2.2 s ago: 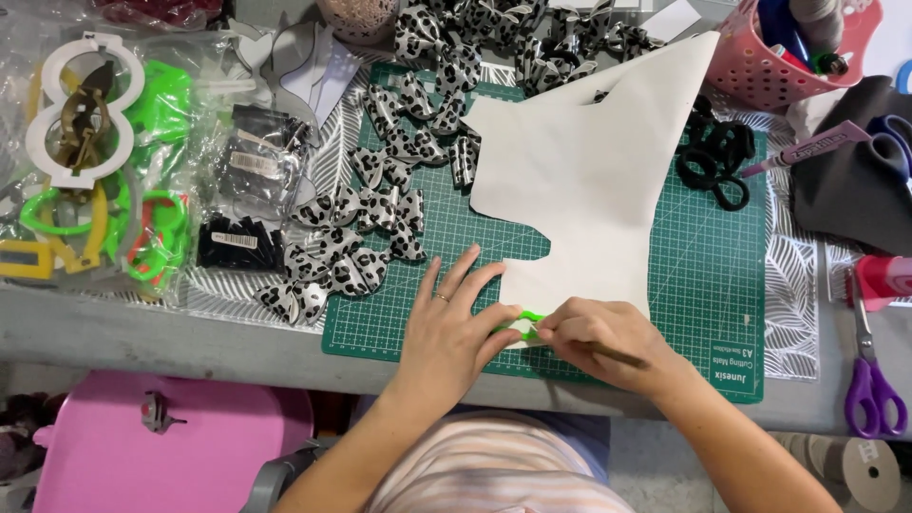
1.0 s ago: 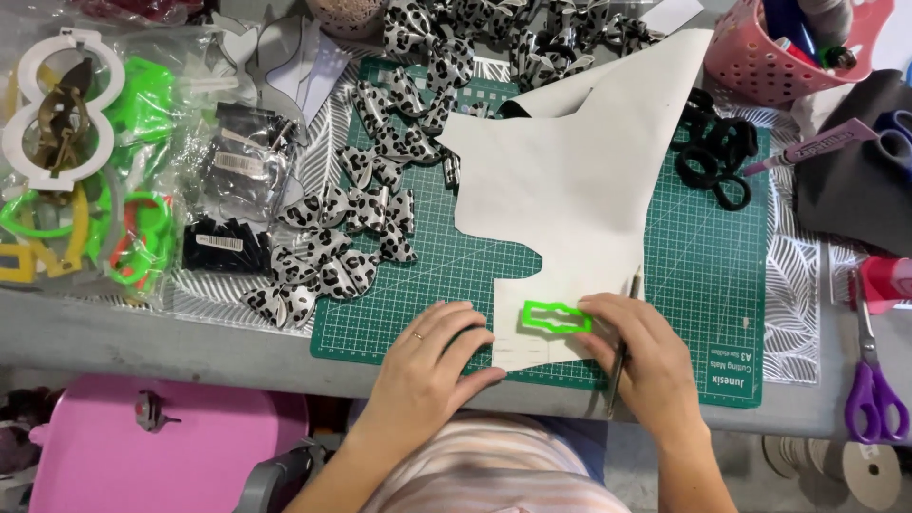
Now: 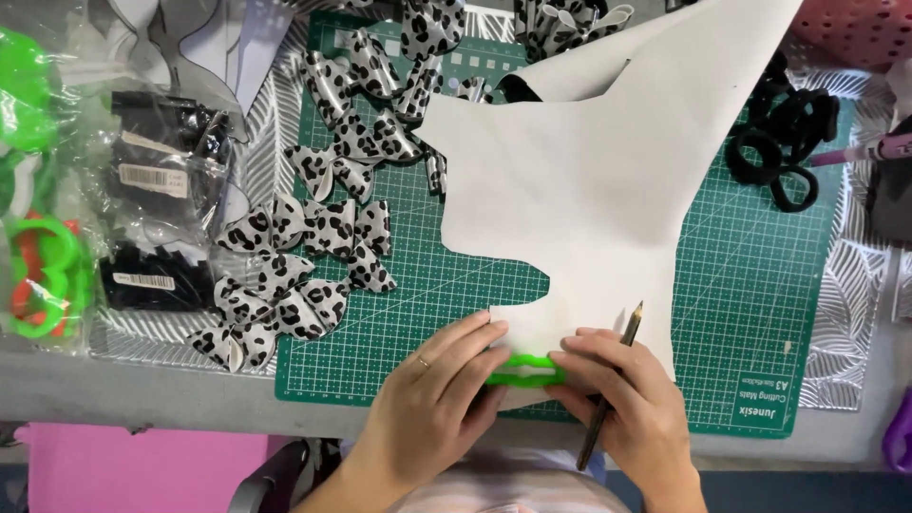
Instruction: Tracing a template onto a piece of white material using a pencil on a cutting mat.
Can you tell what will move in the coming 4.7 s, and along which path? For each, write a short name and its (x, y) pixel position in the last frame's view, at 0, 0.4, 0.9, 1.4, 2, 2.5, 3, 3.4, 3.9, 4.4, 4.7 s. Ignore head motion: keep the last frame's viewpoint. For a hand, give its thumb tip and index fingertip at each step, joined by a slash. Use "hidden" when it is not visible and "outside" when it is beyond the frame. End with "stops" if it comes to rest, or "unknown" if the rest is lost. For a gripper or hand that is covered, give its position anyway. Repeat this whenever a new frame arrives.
dark brown pencil: (610, 386) (611, 383) (612, 383) (611, 383) (610, 381) (609, 381) (690, 414) (610, 422) (597, 420) (585, 401) (588, 404)
left hand: (507, 384)/(508, 351) (503, 379)/(506, 349) (503, 379)/(504, 354) (499, 377)/(505, 352) (502, 378)/(507, 349) (511, 376)/(505, 356) (512, 387)/(503, 369) stops
right hand: (557, 382)/(559, 355) (556, 384)/(561, 352) (557, 386)/(560, 354) (557, 383)/(560, 351) (556, 382)/(558, 351) (557, 380)/(554, 350) (642, 380)/(637, 384) (548, 387)/(562, 408) (542, 380)/(551, 401) (519, 375)/(519, 369) (524, 388)/(539, 385)

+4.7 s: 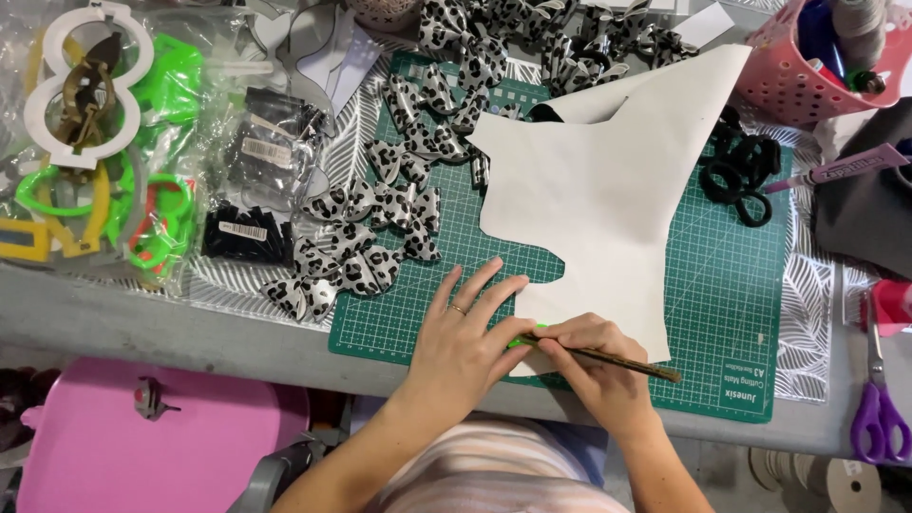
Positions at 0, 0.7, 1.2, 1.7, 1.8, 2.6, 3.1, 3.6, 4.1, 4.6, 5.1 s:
dark brown pencil: (600, 358) (620, 340) (624, 341) (654, 351) (650, 371) (630, 390) (574, 378) (517, 381) (547, 345) (601, 338) (623, 345)
right hand: (545, 348)/(559, 342) (566, 336)/(586, 338) (569, 336)/(589, 337) (595, 330)/(617, 336) (594, 345)/(611, 348) (581, 344)/(575, 366) (590, 364)/(571, 358) (563, 352)/(546, 349) (555, 339)/(567, 347) (564, 346)/(575, 340) (566, 342)/(585, 337)

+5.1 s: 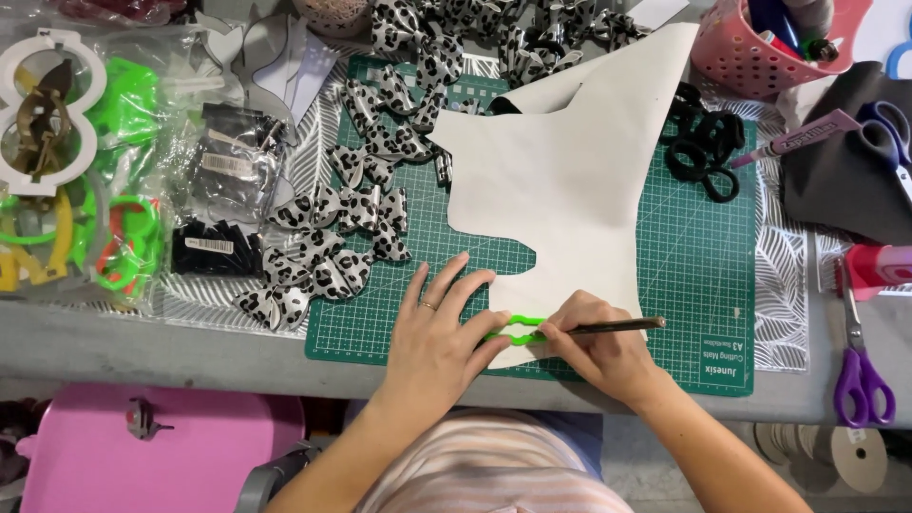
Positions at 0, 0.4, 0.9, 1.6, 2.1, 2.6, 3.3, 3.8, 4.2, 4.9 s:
green plastic template: (519, 329) (518, 331) (518, 330) (518, 313) (525, 320) (522, 318) (520, 316) stops
dark brown pencil: (597, 328) (598, 329) (598, 325) (664, 350) (601, 342) (594, 332) stops
left hand: (515, 336)/(502, 319) (515, 337)/(502, 320) (515, 337)/(502, 320) (508, 326)/(504, 300) (516, 335)/(512, 303) (508, 329)/(506, 299) (507, 326)/(506, 296) (507, 324)/(505, 294) (508, 324)/(505, 294) (506, 315)/(502, 296)
right hand: (542, 329)/(560, 323) (538, 333)/(555, 327) (541, 328)/(560, 322) (632, 308)/(608, 293) (553, 340)/(553, 305) (544, 333)/(545, 306) (546, 332)/(545, 306) (546, 330)/(543, 306) stops

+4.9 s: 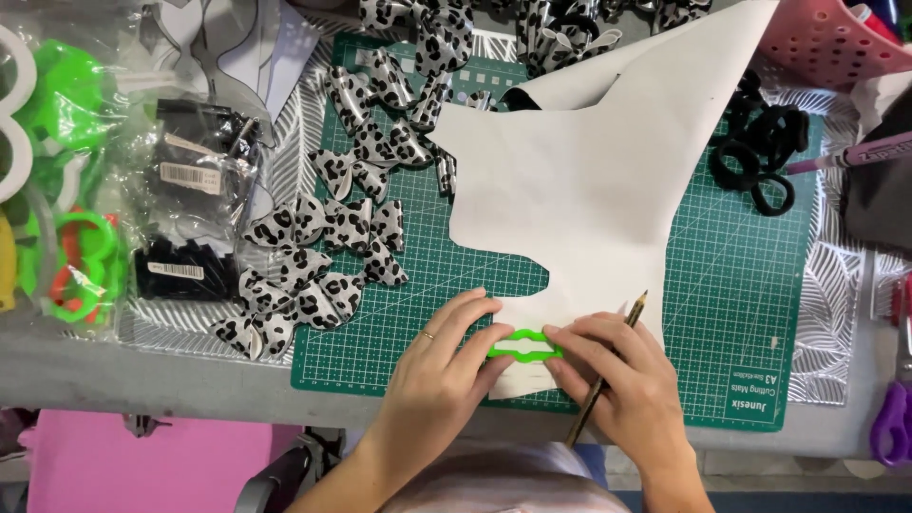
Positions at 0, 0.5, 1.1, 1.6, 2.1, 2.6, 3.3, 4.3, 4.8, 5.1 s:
dark brown pencil: (607, 369) (606, 370) (607, 367) (608, 366) (608, 365) (608, 365) (613, 397) (581, 386) (582, 368) (596, 339)
right hand: (553, 361)/(551, 330) (550, 362)/(550, 331) (552, 360)/(551, 330) (553, 357)/(553, 331) (553, 358)/(556, 328) (554, 357)/(551, 328) (555, 369)/(588, 373) (523, 357)/(517, 355) (529, 361)/(544, 360) (545, 341)/(568, 342)

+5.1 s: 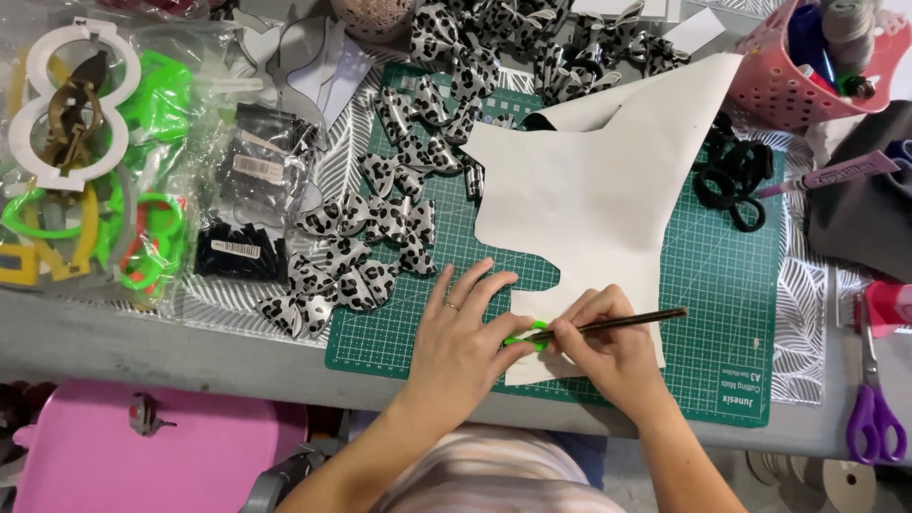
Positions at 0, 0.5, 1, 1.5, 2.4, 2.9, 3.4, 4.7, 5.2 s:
dark brown pencil: (606, 325) (613, 329) (605, 331) (606, 372) (623, 392) (553, 377) (550, 337) (623, 328) (628, 326)
right hand: (560, 327)/(580, 328) (565, 326)/(586, 329) (556, 330)/(578, 332) (550, 339)/(564, 377) (578, 345)/(580, 382) (577, 356)/(553, 353) (549, 328)/(567, 341) (568, 327)/(588, 326) (572, 325)/(590, 326)

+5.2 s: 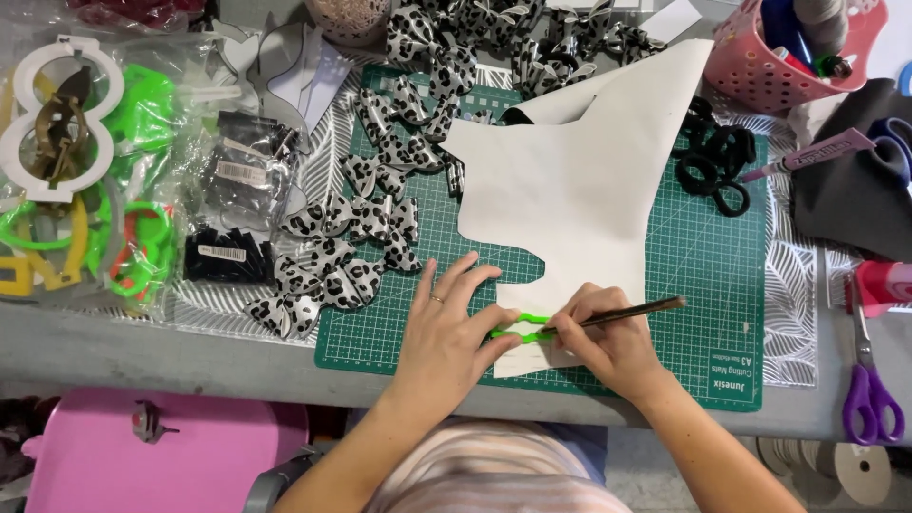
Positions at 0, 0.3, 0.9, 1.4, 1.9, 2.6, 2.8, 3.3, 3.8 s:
green plastic template: (524, 326) (533, 327) (533, 314) stops
dark brown pencil: (613, 315) (618, 334) (605, 330) (603, 318) stops
left hand: (522, 337)/(512, 318) (526, 340)/(519, 317) (528, 335)/(521, 300) (521, 323)/(522, 293) (522, 318)/(519, 294) (522, 315)/(518, 289) (521, 315)/(516, 286) (518, 314)/(515, 291) (525, 315)/(518, 295)
right hand: (558, 316)/(575, 316) (572, 336)/(560, 304) (547, 331)/(554, 305) (553, 319)/(551, 298) stops

